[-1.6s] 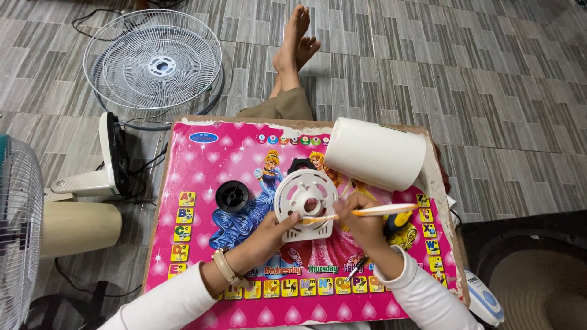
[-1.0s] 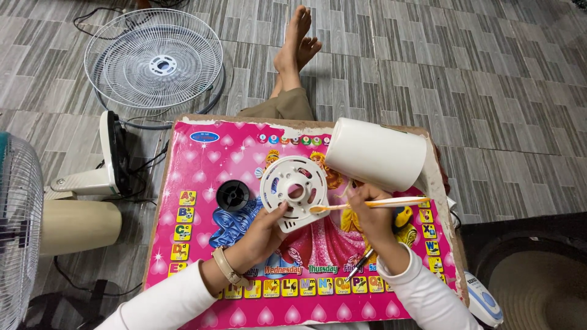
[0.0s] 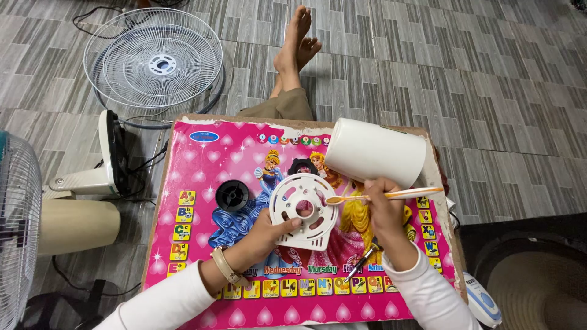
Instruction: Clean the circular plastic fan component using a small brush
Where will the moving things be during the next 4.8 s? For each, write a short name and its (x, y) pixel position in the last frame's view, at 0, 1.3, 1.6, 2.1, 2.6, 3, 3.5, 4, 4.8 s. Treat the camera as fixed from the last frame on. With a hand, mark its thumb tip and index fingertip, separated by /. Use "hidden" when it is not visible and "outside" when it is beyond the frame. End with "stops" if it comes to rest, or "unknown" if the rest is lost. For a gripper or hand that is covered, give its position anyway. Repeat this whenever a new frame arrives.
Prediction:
white round slotted plastic fan cover: (305, 209) (300, 204) (301, 203) (294, 198) (300, 209) (304, 217) (299, 199) (304, 209) (305, 210)
white and orange toothbrush: (385, 196) (349, 215) (373, 206) (383, 206) (375, 205) (374, 203) (345, 214) (370, 209) (377, 205)
left hand: (303, 221)/(302, 218) (285, 206)/(297, 201) (285, 206)/(297, 198) (281, 206)/(290, 193) (287, 212)/(294, 202) (291, 222)/(296, 209) (290, 232)/(302, 205) (301, 233)/(308, 210) (302, 235)/(309, 210)
right hand: (365, 187)/(372, 204) (329, 203)/(335, 191) (352, 197)/(364, 207) (374, 197)/(381, 206) (356, 198)/(370, 207) (356, 197)/(366, 204) (335, 207)/(324, 208) (359, 202)/(365, 205) (366, 197)/(375, 204)

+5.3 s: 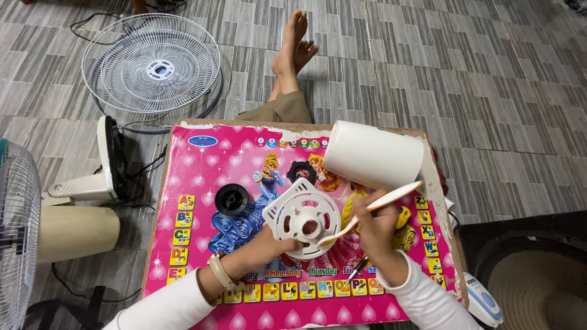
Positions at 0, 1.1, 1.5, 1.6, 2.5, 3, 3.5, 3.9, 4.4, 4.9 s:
white round slotted plastic fan cover: (305, 220) (303, 220) (305, 223) (305, 223) (296, 211) (297, 211) (301, 210) (304, 216) (305, 224) (307, 227)
white and orange toothbrush: (368, 210) (371, 210) (364, 210) (362, 210) (364, 208) (364, 209) (360, 211) (360, 214) (355, 217) (376, 209)
left hand: (295, 247)/(304, 224) (293, 246)/(301, 219) (295, 248)/(302, 223) (295, 248)/(302, 223) (290, 238)/(296, 211) (289, 237)/(296, 211) (288, 232)/(299, 210) (284, 236)/(298, 210) (281, 238)/(289, 222) (281, 240)/(298, 223)
right hand: (356, 204)/(363, 208) (356, 204)/(365, 209) (351, 204)/(360, 209) (351, 203)/(360, 207) (352, 202)/(361, 206) (354, 205)/(364, 207) (350, 205)/(358, 210) (350, 206)/(359, 211) (344, 210)/(354, 214) (364, 202)/(375, 207)

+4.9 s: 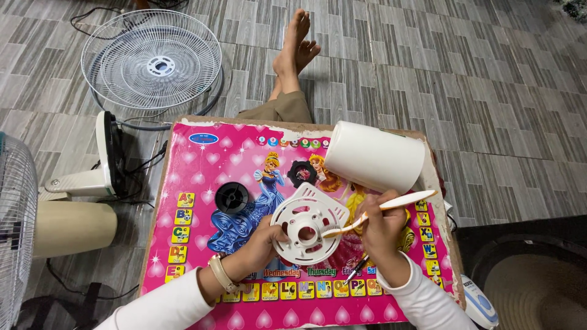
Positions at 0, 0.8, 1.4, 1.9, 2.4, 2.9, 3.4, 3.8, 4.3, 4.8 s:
white round slotted plastic fan cover: (307, 226) (308, 229) (306, 225) (300, 216) (295, 211) (298, 212) (312, 223) (309, 225) (304, 216) (306, 223)
white and orange toothbrush: (378, 209) (367, 212) (366, 217) (370, 216) (373, 211) (388, 207) (373, 210) (370, 211) (365, 218) (355, 223)
left hand: (281, 239)/(299, 222) (282, 239)/(297, 225) (281, 237)/(291, 222) (279, 231)/(290, 210) (277, 228)/(288, 206) (285, 228)/(292, 202) (291, 260)/(306, 220) (299, 244)/(307, 219) (298, 237)/(307, 215) (301, 244)/(305, 215)
right hand: (366, 202)/(376, 208) (356, 205)/(365, 212) (350, 211)/(360, 216) (356, 208)/(367, 213) (361, 204)/(372, 210) (398, 188)/(387, 202) (371, 195)/(379, 206) (367, 196)/(376, 208) (358, 208)/(369, 214) (351, 213)/(359, 217)

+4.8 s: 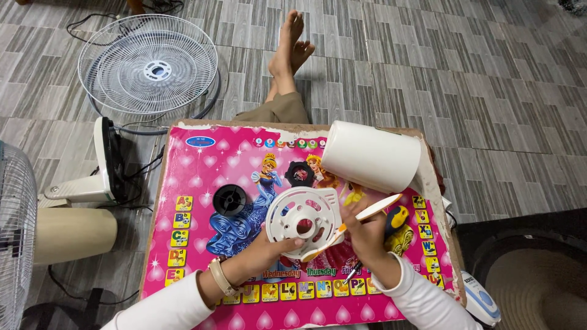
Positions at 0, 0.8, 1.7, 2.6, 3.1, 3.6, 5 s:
white round slotted plastic fan cover: (304, 223) (305, 230) (331, 245) (355, 198) (354, 178) (332, 176) (308, 208)
white and orange toothbrush: (352, 222) (374, 208) (400, 236) (273, 294) (273, 282) (272, 291) (378, 194)
left hand: (299, 244)/(303, 215) (297, 250)/(304, 222) (311, 257)/(333, 234) (338, 202)/(345, 184) (343, 206)/(344, 193) (327, 200)/(328, 174) (308, 230)/(307, 209)
right hand: (348, 212)/(357, 216) (368, 197)/(377, 206) (386, 226)/(381, 230) (250, 276)/(246, 259) (257, 261)/(252, 241) (255, 269)/(246, 257) (375, 177)/(379, 192)

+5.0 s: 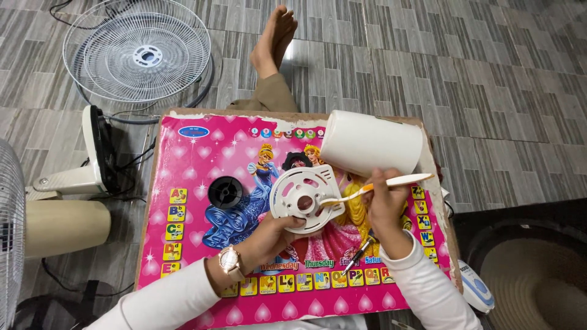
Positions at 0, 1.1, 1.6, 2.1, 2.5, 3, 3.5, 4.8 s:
white round slotted plastic fan cover: (305, 200) (307, 204) (304, 200) (301, 195) (300, 196) (301, 201) (304, 211) (292, 197)
white and orange toothbrush: (376, 185) (355, 201) (347, 209) (346, 214) (382, 192) (386, 189) (369, 197) (353, 206)
left hand: (306, 223)/(304, 201) (287, 203)/(306, 199) (283, 205)/(300, 195) (283, 212)/(304, 190) (276, 216)/(299, 191) (277, 212)/(298, 192) (299, 230)/(307, 208) (295, 234)/(307, 217)
right hand: (373, 169)/(377, 184) (349, 188)/(360, 200) (343, 195)/(356, 208) (344, 204)/(356, 210) (379, 183)/(393, 191) (384, 180)/(395, 188) (365, 185)/(375, 194) (351, 192)/(359, 202)

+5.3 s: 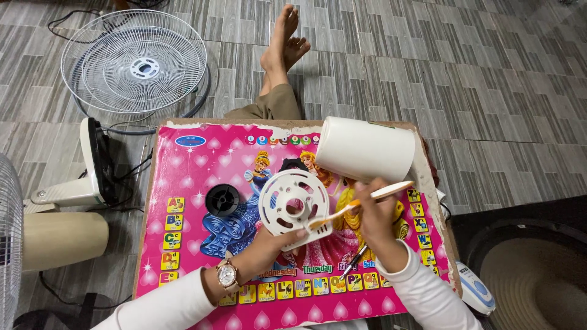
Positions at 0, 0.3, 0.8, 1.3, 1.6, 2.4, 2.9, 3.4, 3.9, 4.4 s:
white round slotted plastic fan cover: (294, 208) (301, 213) (304, 219) (308, 223) (308, 223) (309, 239) (308, 236) (309, 238) (309, 241) (311, 244)
white and orange toothbrush: (360, 202) (376, 194) (378, 196) (375, 198) (377, 199) (375, 200) (364, 203) (368, 200) (362, 204) (360, 205)
left hand: (299, 237)/(301, 218) (304, 243)/(304, 218) (306, 248)/(305, 219) (308, 253)/(307, 219) (308, 253)/(308, 220) (287, 234)/(302, 237) (285, 232)/(293, 232) (285, 234)/(291, 229) (285, 236)/(294, 229) (286, 238)/(297, 232)
right hand: (358, 188)/(367, 199) (374, 181)/(382, 193) (378, 182)/(387, 195) (374, 184)/(384, 197) (376, 184)/(386, 197) (379, 178)/(373, 198) (363, 183)/(361, 199) (365, 181)/(364, 199) (359, 185)/(359, 201) (356, 186)/(360, 202)

